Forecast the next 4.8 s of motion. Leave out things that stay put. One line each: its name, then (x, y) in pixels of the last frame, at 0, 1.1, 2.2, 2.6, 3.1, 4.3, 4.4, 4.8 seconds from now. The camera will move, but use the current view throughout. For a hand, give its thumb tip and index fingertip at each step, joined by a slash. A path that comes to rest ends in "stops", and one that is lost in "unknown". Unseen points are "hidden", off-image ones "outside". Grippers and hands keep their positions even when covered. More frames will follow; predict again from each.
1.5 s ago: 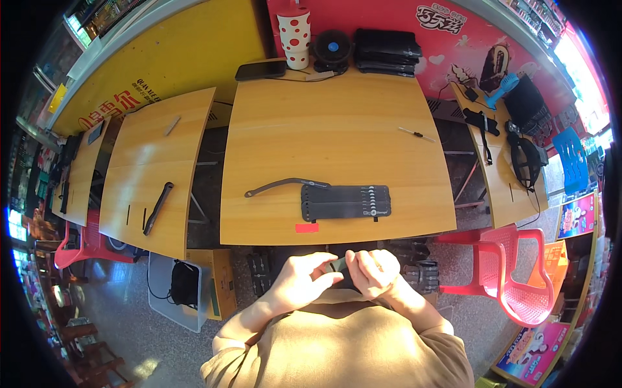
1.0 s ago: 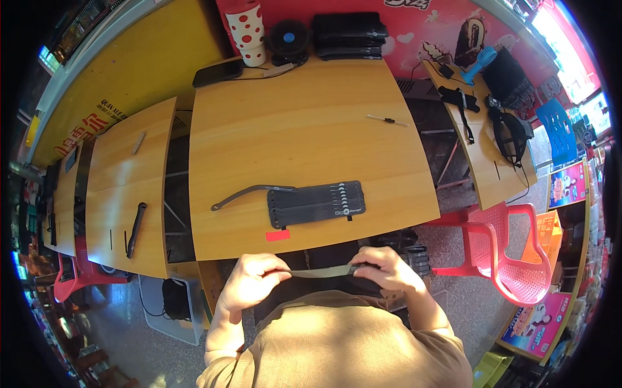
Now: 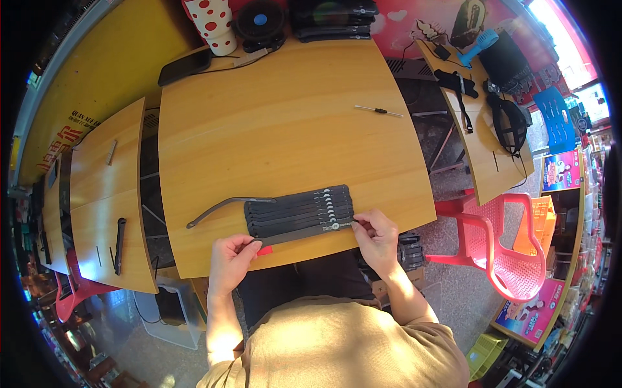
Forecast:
left hand: (258, 242)/(259, 247) (256, 241)/(258, 246) (257, 241)/(258, 245) (264, 239)/(262, 243) (264, 238)/(256, 243) (325, 268)/(312, 238) (324, 268)/(311, 237) (327, 266)/(310, 233)

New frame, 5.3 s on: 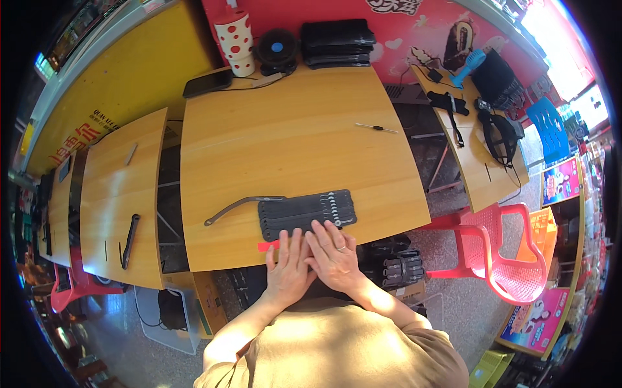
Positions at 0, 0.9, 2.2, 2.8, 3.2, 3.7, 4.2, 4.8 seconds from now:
dark grey strap with white logo: (243, 200) (243, 200) (324, 272) (312, 234) stops
left hand: (316, 266)/(305, 238) (344, 265)/(342, 226) (295, 280)/(292, 277) (272, 240)/(273, 248) stops
right hand: (309, 257)/(313, 233) (356, 232)/(361, 220) (358, 270)/(356, 268) (356, 228)/(357, 221) stops

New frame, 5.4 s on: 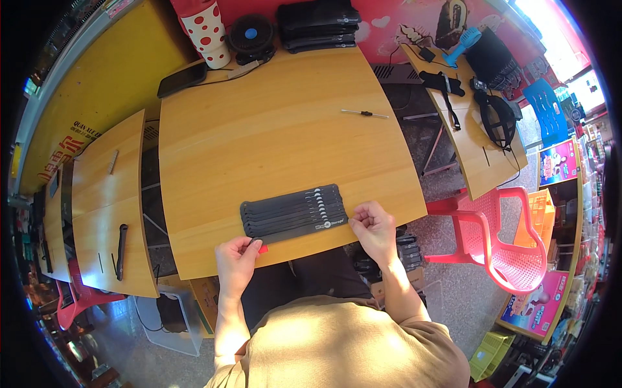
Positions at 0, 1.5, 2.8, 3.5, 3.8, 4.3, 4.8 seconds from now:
left hand: (258, 242)/(258, 248) (260, 241)/(252, 249) (302, 283)/(280, 240) (288, 272)/(265, 243) (303, 268)/(278, 231) (303, 265)/(273, 218) (299, 229)/(288, 202)
right hand: (351, 221)/(355, 213) (347, 218)/(356, 212) (313, 262)/(323, 232) (329, 249)/(337, 224) (321, 248)/(329, 221) (326, 233)/(338, 201) (335, 216)/(339, 195)

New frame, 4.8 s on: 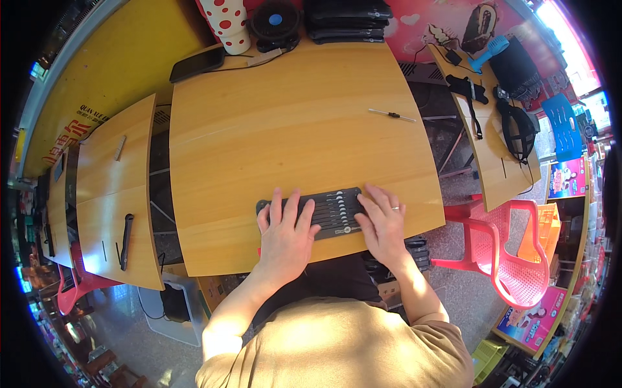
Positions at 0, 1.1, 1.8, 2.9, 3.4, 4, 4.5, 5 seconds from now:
stack of dark grey straps: (317, 213) (295, 222) (295, 220) (315, 220) (312, 223) stops
left hand: (316, 231)/(307, 202) (349, 216)/(348, 199) (349, 220)/(350, 197) (359, 192)/(362, 185) (357, 193)/(354, 188) (354, 195)/(354, 182) (356, 193)/(354, 181) (337, 199)/(355, 164)
right hand: (355, 219)/(360, 198) (361, 205)/(363, 197) (364, 205)/(368, 196) (361, 204)/(367, 199) (348, 216)/(348, 213) (355, 206)/(365, 205) (348, 219)/(347, 213) (336, 224)/(347, 223)

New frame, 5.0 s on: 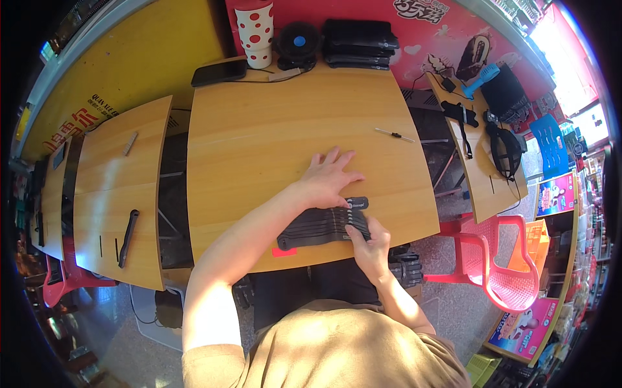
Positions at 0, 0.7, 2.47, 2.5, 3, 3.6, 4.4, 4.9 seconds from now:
stack of dark grey straps: (321, 227) (264, 285) (324, 227) stops
left hand: (345, 208)/(361, 178) (264, 261)/(287, 243) (277, 230)/(278, 241) (277, 230)/(278, 241) (278, 230)/(277, 242) (286, 230)/(287, 238) (279, 230)/(279, 240) (280, 228)/(281, 244)
right hand: (345, 229)/(354, 229) (286, 286)/(289, 283) (355, 230)/(368, 214) (356, 230)/(369, 214) (354, 232)/(366, 215) (359, 230)/(371, 216) stops

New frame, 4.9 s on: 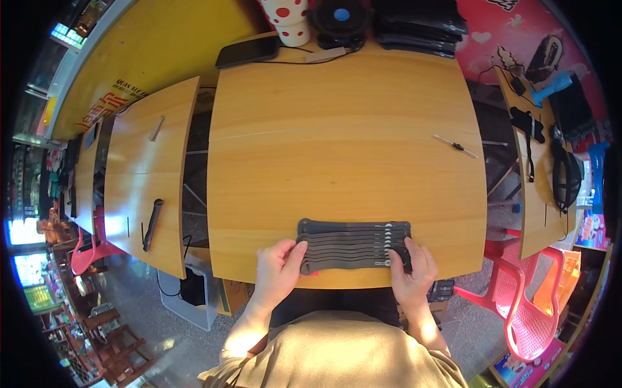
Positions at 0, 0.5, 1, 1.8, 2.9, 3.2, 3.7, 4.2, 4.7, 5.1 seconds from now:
left hand: (303, 242)/(303, 258) (304, 240)/(296, 256) (305, 239)/(296, 255) (302, 237)/(289, 253) (304, 234)/(295, 246) (302, 243)/(291, 230) (330, 271)/(315, 217) (355, 261)/(344, 205) (360, 211)/(352, 177) (320, 215)/(308, 188)
right hand: (394, 253)/(407, 241) (393, 253)/(406, 240) (393, 253)/(406, 241) (387, 252)/(403, 239) (411, 247)/(409, 233) (401, 248)/(408, 232) (327, 233)/(337, 205) (398, 207)/(417, 186) (408, 204)/(421, 187) (396, 210)/(411, 208)

